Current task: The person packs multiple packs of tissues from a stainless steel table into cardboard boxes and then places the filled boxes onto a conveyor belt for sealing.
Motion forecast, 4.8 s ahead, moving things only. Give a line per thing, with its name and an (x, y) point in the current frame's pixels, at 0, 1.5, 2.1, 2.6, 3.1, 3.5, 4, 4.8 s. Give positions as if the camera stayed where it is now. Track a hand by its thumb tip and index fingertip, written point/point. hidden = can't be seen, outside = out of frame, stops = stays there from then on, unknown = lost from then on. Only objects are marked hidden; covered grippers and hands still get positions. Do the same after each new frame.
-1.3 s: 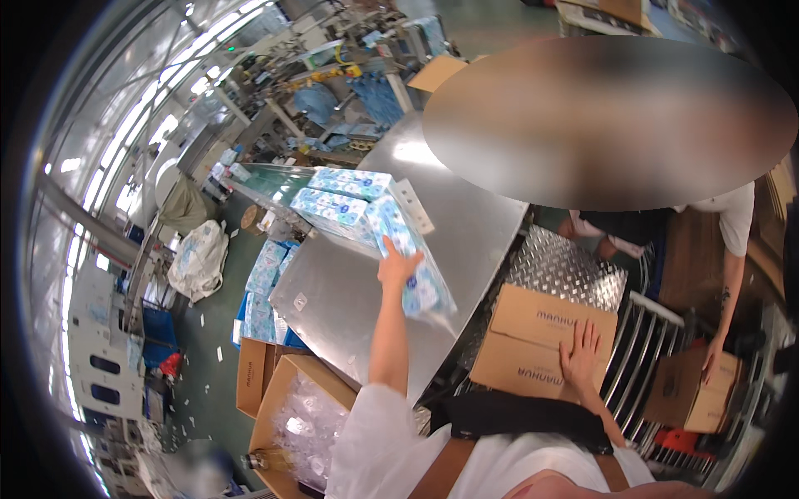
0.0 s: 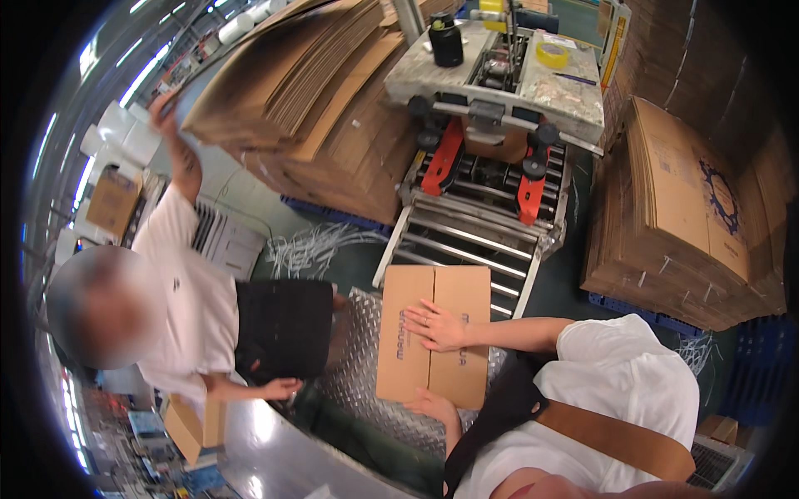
brown Manhua cardboard box: (433, 334) (510, 143) (510, 143) hidden hidden hidden hidden hidden
brown Manhua cardboard box: (690, 187) (690, 187) (692, 181) (693, 137) (612, 118) (481, 148) (471, 178) (578, 351)
left hand: (418, 389)/(401, 401) (484, 326)/(475, 329) (544, 402)/(547, 408) (560, 400)/(560, 395) (499, 391)/(461, 370) (442, 262)/(381, 253) (468, 234)/(443, 228) (445, 494)/(442, 493)
right hand: (421, 343)/(405, 323) (680, 234)/(673, 182) (690, 225)/(682, 196) (746, 166)/(743, 153) (702, 191)/(741, 154) (604, 169)/(644, 127) (535, 190)/(539, 185) (637, 398)/(641, 401)

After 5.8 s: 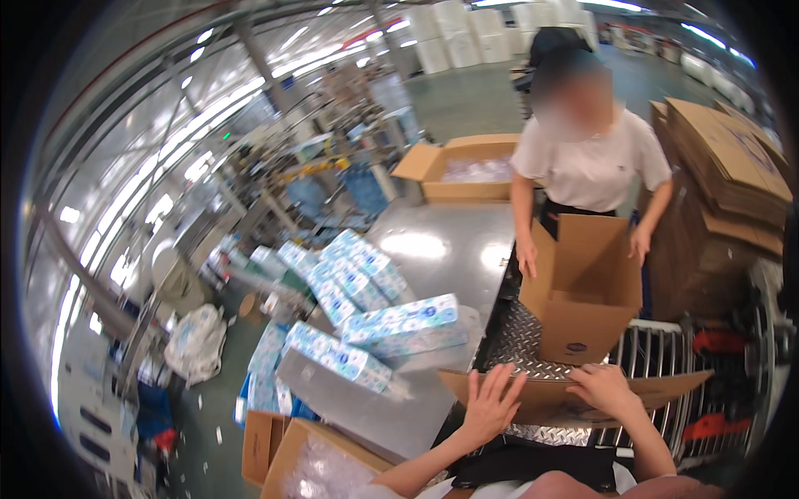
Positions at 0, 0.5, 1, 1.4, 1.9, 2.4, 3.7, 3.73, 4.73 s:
brown Manhua cardboard box: (562, 399) (575, 399) (590, 398) (614, 376) (573, 373) (559, 385) (539, 368) (539, 371) (568, 381)
left hand: (518, 402)/(523, 372) (524, 407)/(530, 381) (547, 403)/(535, 408) (605, 391)/(575, 393) (570, 386)/(565, 379) (546, 385)/(551, 357) (631, 413)/(618, 417) (624, 416)/(613, 420) (448, 356)/(436, 336)
right hand: (572, 389)/(579, 377) (651, 372)/(660, 376) (683, 385)/(693, 363) (696, 376)/(700, 361) (588, 432)/(594, 414) (582, 387)/(592, 360) (626, 402)/(618, 399) (616, 401)/(606, 398) (651, 334)/(655, 312)

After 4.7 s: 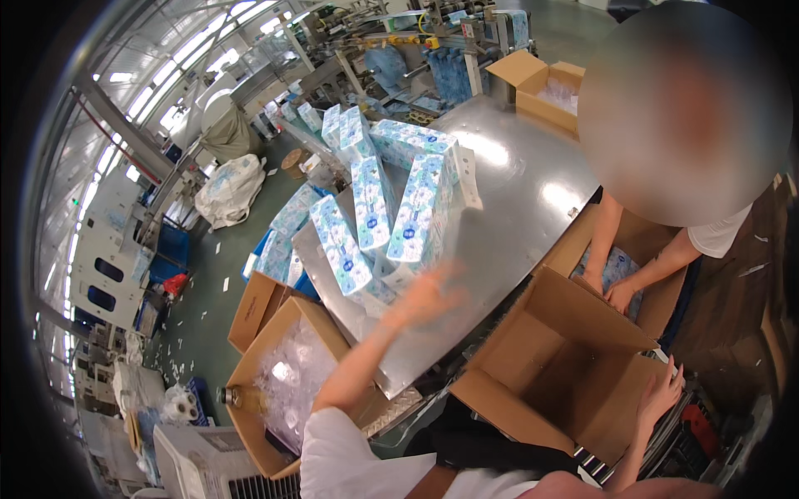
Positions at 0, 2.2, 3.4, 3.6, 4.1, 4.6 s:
brown Manhua cardboard box: (564, 368) (549, 351) stops
blue floral tissue pack: (341, 245) (539, 416) hidden hidden hidden hidden
bunch of three blue tissue packs: (375, 212) (585, 391) (535, 349) stops
left hand: (463, 299)/(459, 269) (531, 415)/(528, 434) (541, 396)/(545, 376) (490, 358)/(488, 338) (368, 389)/(370, 383) (311, 375)/(309, 375)
right hand: (660, 380)/(676, 362) (631, 344)/(631, 331) (542, 390)/(561, 357) (518, 329)/(523, 316) (512, 300)/(514, 291) (576, 341)/(572, 336)

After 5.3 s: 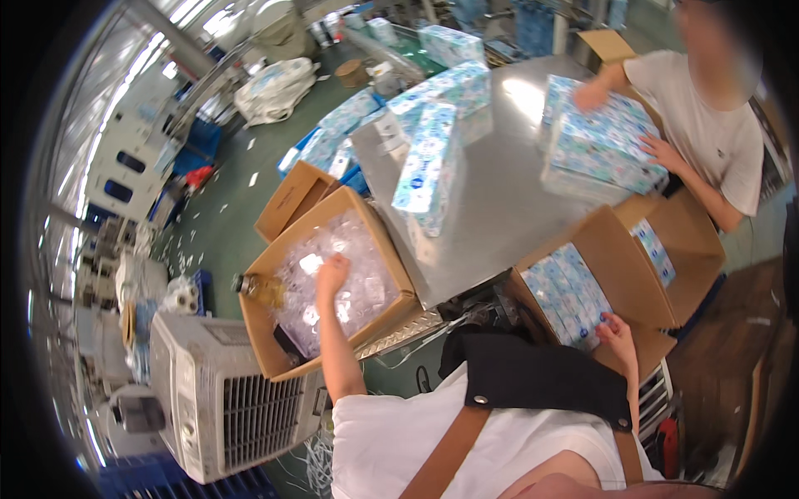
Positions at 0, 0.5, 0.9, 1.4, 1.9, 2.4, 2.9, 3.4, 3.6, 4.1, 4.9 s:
bunch of three blue tissue packs: (428, 137) (428, 137) (428, 137) (450, 123) (477, 121) (472, 136) (476, 146) (491, 174) (484, 160) (596, 129) (637, 314)
small clear plastic hook: (335, 259) hidden hidden hidden hidden (595, 276) (595, 276) (595, 276) (595, 276) hidden hidden
left hand: (346, 259)/(343, 262) (541, 321)/(549, 309) (558, 313)/(562, 310) (439, 185)/(418, 151) (472, 188)/(456, 152) (425, 111)/(403, 92) (447, 210)/(417, 192) (434, 181)/(444, 194) (430, 172)/(443, 170) (468, 202)/(484, 176) (536, 291)/(599, 256)
right hand: (601, 324)/(602, 312) (574, 335)/(583, 316) (546, 328)/(567, 304) (558, 339)/(584, 309) (486, 230)/(523, 190) (474, 197)/(498, 157) (494, 209)/(523, 170) (525, 173)/(517, 190) (522, 173)/(522, 177) (651, 243)/(655, 169) (588, 369)/(629, 314)

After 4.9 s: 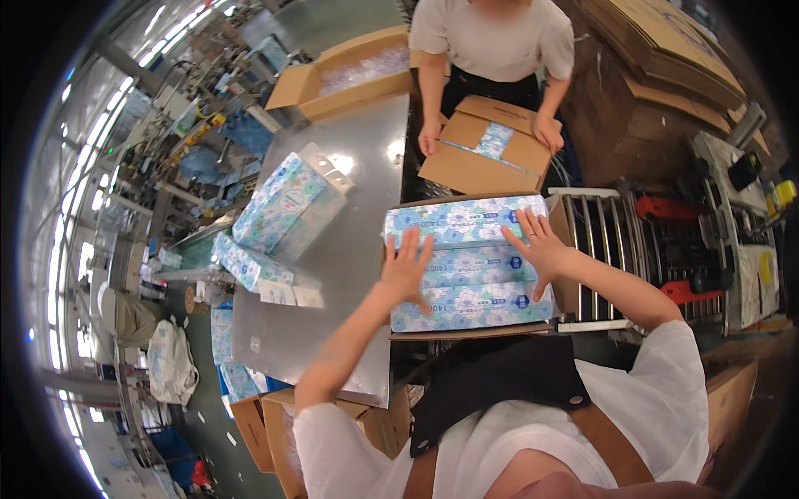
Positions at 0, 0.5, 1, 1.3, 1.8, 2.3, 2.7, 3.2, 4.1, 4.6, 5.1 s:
brown Manhua cardboard box: (474, 268) (474, 268) (467, 268) (468, 254) (484, 269) (584, 240) (584, 235) (620, 243) (687, 235) (705, 252) (705, 252)
brown Manhua cardboard box: (730, 418) (730, 418) (730, 418) (730, 418) (730, 418) (730, 418) (730, 418) (730, 418) (730, 418) (730, 418) (711, 441)
bunch of three blue tissue packs: (469, 264) (477, 259) (469, 217) (469, 217) hidden hidden hidden hidden hidden hidden hidden
left hand: (428, 314)/(431, 238) (420, 309)/(437, 253) (456, 312)/(447, 289) (422, 216)/(415, 205) (428, 267)/(414, 254) (522, 233)/(503, 219) (508, 222)/(496, 223) (541, 235)/(539, 239) (649, 236)/(635, 234) (609, 346)/(609, 344) (546, 377)/(545, 378)
right hand: (530, 296)/(504, 230) (520, 310)/(492, 253) (506, 332)/(497, 302) (491, 289)/(500, 234) (495, 277)/(512, 252) (581, 238)/(598, 225) (593, 225)/(609, 219) (631, 229)/(633, 235) (669, 376)/(695, 357) (663, 416)/(682, 400) (680, 422)/(697, 414)

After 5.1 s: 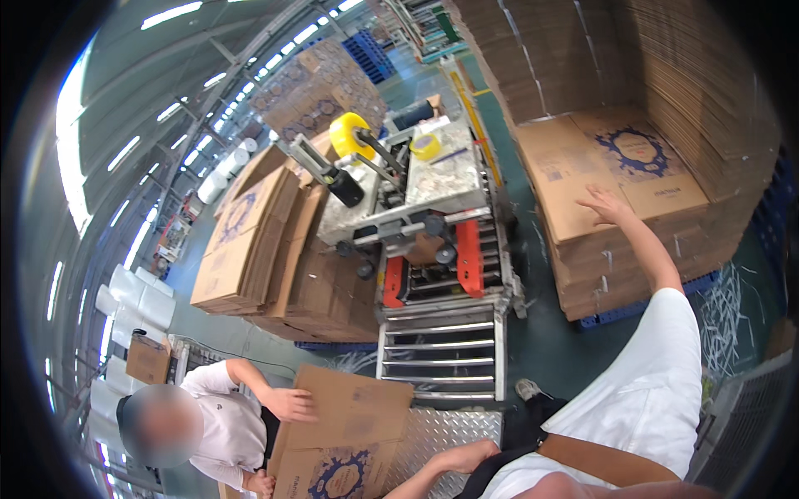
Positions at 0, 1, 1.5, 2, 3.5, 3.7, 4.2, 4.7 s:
brown Manhua cardboard box: (609, 168) (623, 157) (641, 243) (445, 462) outside outside (417, 484) (416, 456)
left hand: (495, 471)/(501, 468) (519, 377)/(518, 359) (515, 393)/(489, 361) outside outside outside outside (404, 453)/(396, 449)
right hand: (598, 224)/(587, 203) (622, 205)/(608, 190) (541, 369)/(538, 349) outside outside outside (407, 456)/(385, 442) (447, 349)/(456, 364)

